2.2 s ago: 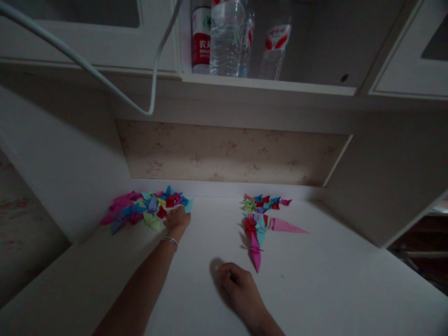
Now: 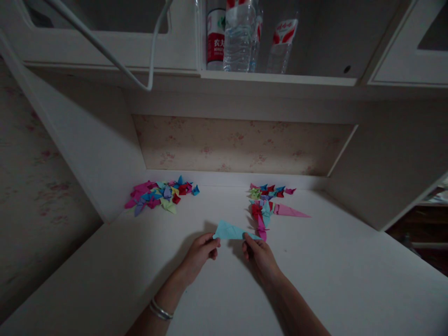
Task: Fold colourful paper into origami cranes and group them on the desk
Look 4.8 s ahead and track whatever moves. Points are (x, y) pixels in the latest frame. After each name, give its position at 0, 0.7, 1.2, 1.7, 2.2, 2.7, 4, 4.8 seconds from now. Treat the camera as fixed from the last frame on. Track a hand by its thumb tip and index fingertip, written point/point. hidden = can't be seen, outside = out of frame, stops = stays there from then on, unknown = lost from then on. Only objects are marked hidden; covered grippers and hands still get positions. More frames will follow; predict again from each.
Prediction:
light turquoise folded paper: (232, 232) (232, 232) (233, 233) (232, 233) (232, 232) (232, 233) (235, 247) (298, 210)
left hand: (222, 240)/(220, 245) (222, 242)/(221, 246) (222, 242)/(220, 247) (222, 242)/(221, 248) (221, 242)/(220, 247) (221, 242)/(220, 247) (228, 246)/(225, 250) (288, 204)/(288, 208)
right hand: (245, 233)/(244, 249) (245, 233)/(243, 249) (245, 233)/(243, 250) (245, 233)/(243, 250) (244, 233)/(243, 249) (245, 233)/(243, 250) (248, 238)/(249, 252) (305, 234)/(297, 241)

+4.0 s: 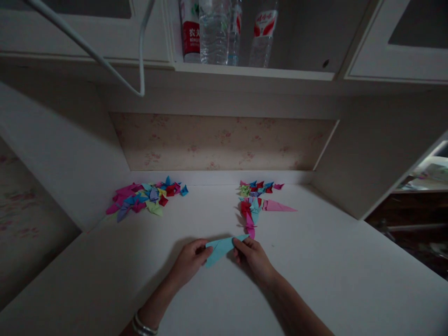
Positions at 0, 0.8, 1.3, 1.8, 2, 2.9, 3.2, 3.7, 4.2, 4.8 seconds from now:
light turquoise folded paper: (223, 247) (285, 205) (283, 207) stops
small blue paper crane: (184, 191) (184, 191) (184, 191) (184, 191) (184, 191) (184, 191) (184, 191) (184, 191) (184, 189) (196, 217)
left hand: (214, 247)/(212, 251) (274, 200)/(275, 204) (276, 200)/(276, 200) (274, 201)/(273, 198) (277, 199)/(273, 197) (212, 244)/(209, 256) (210, 245)/(209, 256) (207, 243)/(205, 254) (206, 242)/(208, 249) (186, 226)/(191, 227)
right hand: (234, 238)/(236, 251) (290, 229)/(283, 236) (274, 229)/(270, 241) (271, 228)/(267, 240) (270, 229)/(267, 242) (265, 238)/(264, 245) (259, 239)/(259, 246) (186, 208)/(184, 210) (177, 200)/(180, 195) (196, 217)/(198, 214)

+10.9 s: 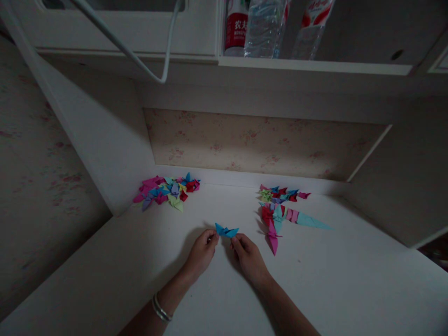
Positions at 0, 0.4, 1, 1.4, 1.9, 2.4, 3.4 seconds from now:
small blue paper crane: (226, 231) (226, 231) (226, 232) (226, 232) (226, 232) (228, 232) (234, 238)

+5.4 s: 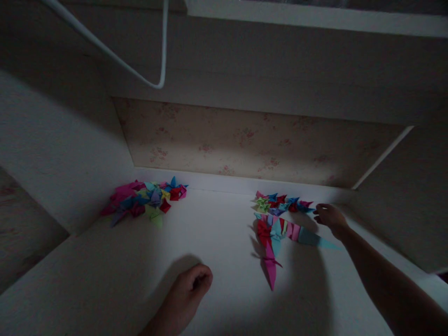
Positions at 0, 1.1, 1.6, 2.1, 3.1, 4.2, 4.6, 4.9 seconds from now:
small blue paper crane: (307, 209) (313, 216) stops
light green paper crane: (155, 215) (155, 215) (155, 215) (169, 231) (215, 285) (216, 282) stops
left hand: (213, 276)/(212, 287) (209, 287)/(211, 291) unknown
right hand: (316, 205)/(316, 208) (213, 296)/(207, 295) (211, 294)/(206, 296) (213, 287)/(209, 289) (215, 297)/(216, 281) (215, 296)/(218, 282) stops

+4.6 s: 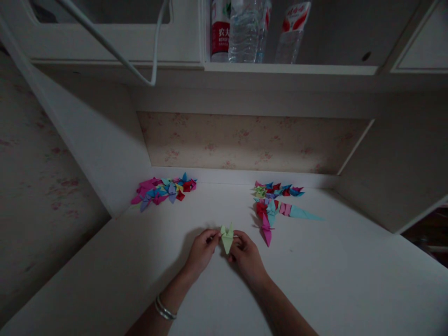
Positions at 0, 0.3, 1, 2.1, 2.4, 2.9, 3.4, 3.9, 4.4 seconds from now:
right hand: (228, 241)/(228, 236) (229, 244)/(230, 236) (229, 242)/(234, 238) (230, 245)/(237, 241) stops

